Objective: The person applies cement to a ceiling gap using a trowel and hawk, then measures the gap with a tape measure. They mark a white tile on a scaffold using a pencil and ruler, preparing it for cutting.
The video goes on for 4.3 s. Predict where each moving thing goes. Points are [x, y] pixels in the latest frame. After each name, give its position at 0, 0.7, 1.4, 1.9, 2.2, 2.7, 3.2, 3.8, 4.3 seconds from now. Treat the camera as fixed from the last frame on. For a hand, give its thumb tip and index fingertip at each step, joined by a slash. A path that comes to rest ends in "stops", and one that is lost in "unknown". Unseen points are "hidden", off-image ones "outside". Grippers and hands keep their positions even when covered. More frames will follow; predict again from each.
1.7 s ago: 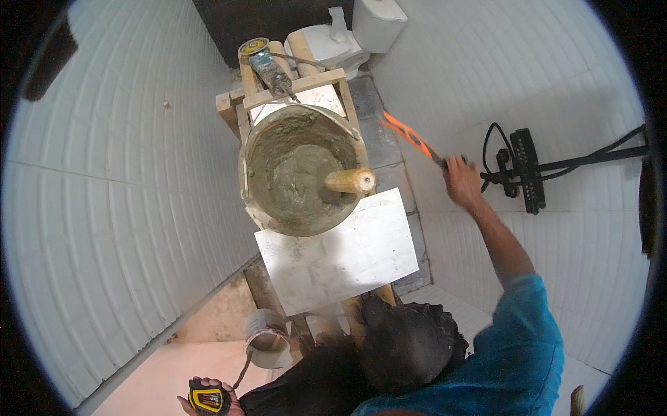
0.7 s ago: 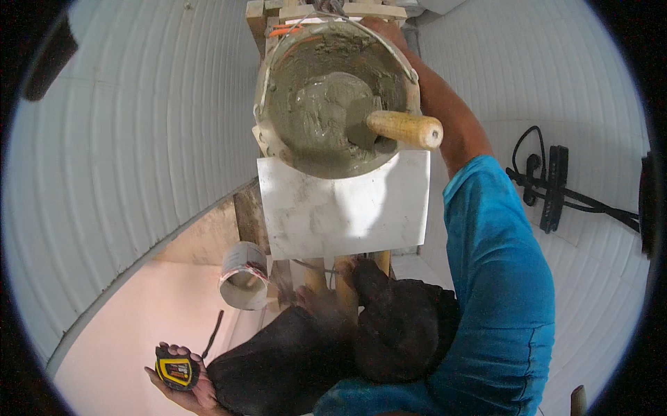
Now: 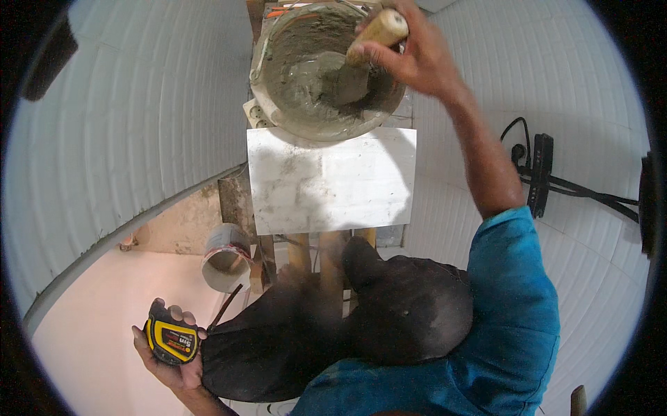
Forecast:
yellow and black tape measure: [172, 338] [191, 219] [244, 109] [246, 109] [200, 187] [200, 305] [200, 281] [237, 231] [238, 232]
wooden-handled trowel: [368, 45] [340, 39] [315, 36] [320, 32] [323, 32] [328, 34] [328, 34] hidden hidden
bucket of cement: [328, 70] [328, 70] [332, 52] [333, 46] [336, 95] stops
left hand: [133, 325]/[157, 299] [163, 182]/[195, 175] [234, 73]/[256, 85] [237, 75]/[257, 84] [193, 152]/[210, 159] [166, 279]/[191, 261] [175, 262]/[195, 244] [244, 205]/[246, 200] [259, 180]/[254, 187]
right hand: [361, 55]/[369, 10] [426, 76]/[401, 78] [411, 25]/[382, 29] [421, 25]/[398, 27] [425, 113]/[422, 112] [437, 244]/[400, 248] [439, 262]/[426, 251] [413, 167]/[412, 168] [417, 145]/[412, 149]

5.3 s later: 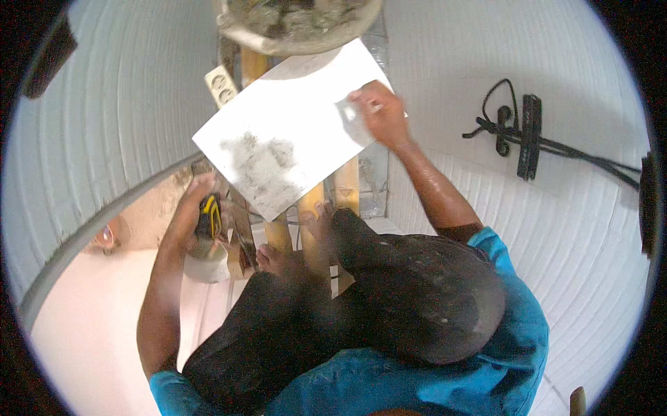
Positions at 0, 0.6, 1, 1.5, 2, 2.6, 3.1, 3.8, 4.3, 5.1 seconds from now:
yellow and black tape measure: [210, 217] [236, 226] [239, 229] [235, 235] [234, 234] [228, 232] [227, 234] [235, 242] [231, 242] [240, 232]
left hand: [211, 177]/[214, 177] [248, 212]/[239, 175] [252, 209]/[240, 184] [249, 209]/[242, 183] [247, 208]/[241, 181] [238, 205]/[241, 188] [237, 209]/[243, 194] [241, 210]/[245, 197] [239, 212]/[244, 199] [244, 202]/[249, 201]
right hand: [358, 92]/[358, 90] [281, 186]/[269, 137] [341, 96]/[354, 74] [372, 156]/[362, 161] [371, 167]/[360, 171] [383, 177]/[374, 180] [369, 199]/[335, 220] [431, 183]/[394, 194] [421, 209]/[386, 225] [384, 82]/[389, 65]

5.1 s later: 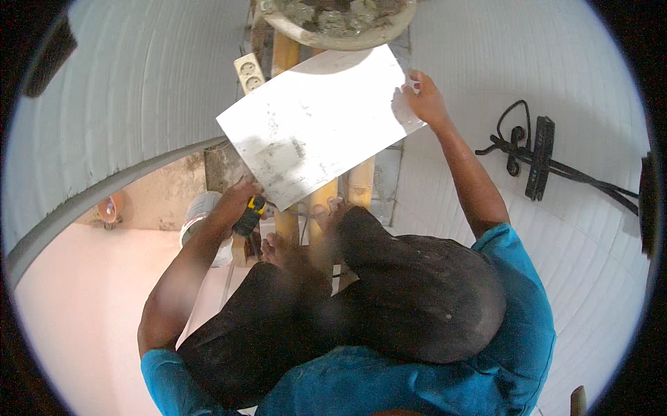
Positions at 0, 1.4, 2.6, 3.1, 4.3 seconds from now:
yellow and black tape measure: [250, 214] [241, 207] [241, 209] [246, 238] [254, 245]
wooden pencil: hidden hidden [301, 161] [278, 185] [357, 143]
left hand: [258, 185]/[263, 186] [252, 182]/[255, 187] [252, 178]/[267, 181] [254, 205]/[261, 199] [270, 230]/[270, 229]
right hand: [406, 88]/[412, 73] [403, 80]/[405, 76] [316, 193]/[307, 176] [296, 215]/[289, 206] [348, 165]/[348, 161]

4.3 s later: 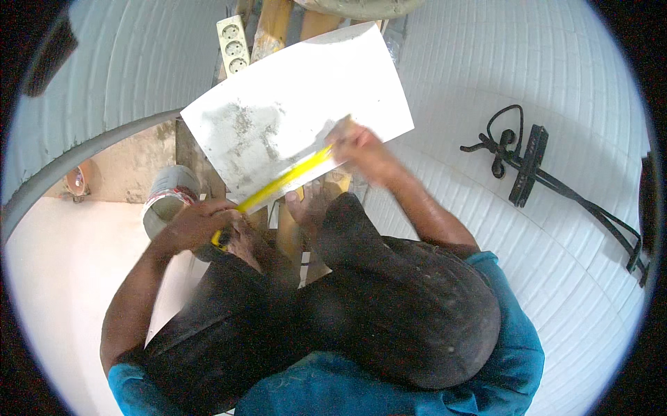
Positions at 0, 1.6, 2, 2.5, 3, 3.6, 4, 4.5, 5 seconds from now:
yellow and black tape measure: [220, 236] [159, 181] [156, 162] [154, 182] [152, 218] [163, 187] [162, 192] [161, 198] [168, 205]
wooden pencil: [341, 132] hidden hidden hidden [426, 74] [443, 97] [406, 97] [307, 163] [370, 125]
left hand: [237, 221]/[237, 218] [176, 164]/[181, 165] [176, 141]/[175, 142] [164, 164]/[160, 165] [163, 188]/[167, 192] [178, 153]/[175, 163] [177, 158]/[174, 173] [177, 161]/[174, 177] [181, 172]/[178, 186]
right hand: [328, 155]/[328, 151] [376, 77]/[373, 71] [368, 55]/[370, 49] [361, 43]/[360, 41] [399, 83]/[397, 87] [433, 102]/[424, 105] [404, 105]/[392, 111] [311, 162]/[299, 170] [371, 130]/[363, 111]

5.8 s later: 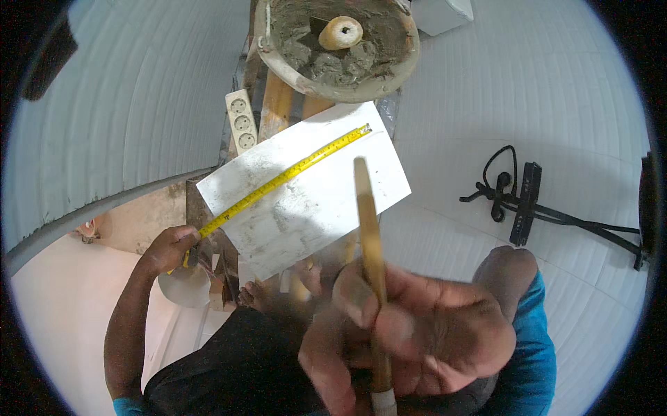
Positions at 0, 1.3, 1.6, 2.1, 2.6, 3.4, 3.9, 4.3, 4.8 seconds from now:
yellow and black tape measure: [184, 260] [183, 222] [184, 219] [189, 217] [184, 218] [189, 220] stops
wooden pencil: [373, 270] [380, 132] [372, 141] [362, 127] [320, 116] [324, 114] [296, 113] [291, 118] [289, 121]
left hand: [197, 236]/[194, 247] [202, 191]/[197, 207] [202, 189]/[194, 205] [207, 186]/[199, 201] [200, 188]/[194, 201] [205, 186]/[196, 202] [204, 182]/[194, 199] stops
right hand: [415, 285]/[373, 318] [366, 131]/[367, 125] [358, 141]/[359, 134] [346, 131]/[347, 122] [296, 129]/[297, 123] [303, 122]/[304, 117] [283, 118]/[288, 112] [282, 122]/[292, 110] [282, 124]/[287, 112]

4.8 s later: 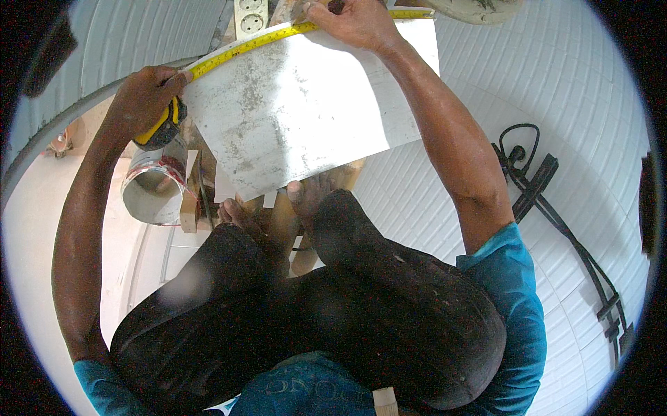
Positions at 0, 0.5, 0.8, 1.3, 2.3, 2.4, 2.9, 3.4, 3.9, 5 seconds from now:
yellow and black tape measure: [162, 124] [161, 123] [161, 129] [199, 223] [223, 226] [225, 225] [225, 219] stops
wooden pencil: [319, 7] [321, 5] [430, 93] [461, 135] [450, 144] [450, 143] [403, 153] [383, 155] [457, 144] [380, 156]
left hand: [185, 76]/[174, 93] [185, 73]/[171, 93] [183, 81]/[167, 100] [217, 185]/[210, 192] [246, 199]/[231, 203] [246, 196]/[227, 203] stops
right hand: [312, 8]/outside [313, 5]/outside [414, 54]/[410, 49] [447, 120]/[449, 114] [433, 131]/[441, 126] [432, 129]/[443, 124] [391, 149]/[387, 144] [359, 155]/[365, 156] [446, 125]/[441, 120] [355, 161]/[361, 160]

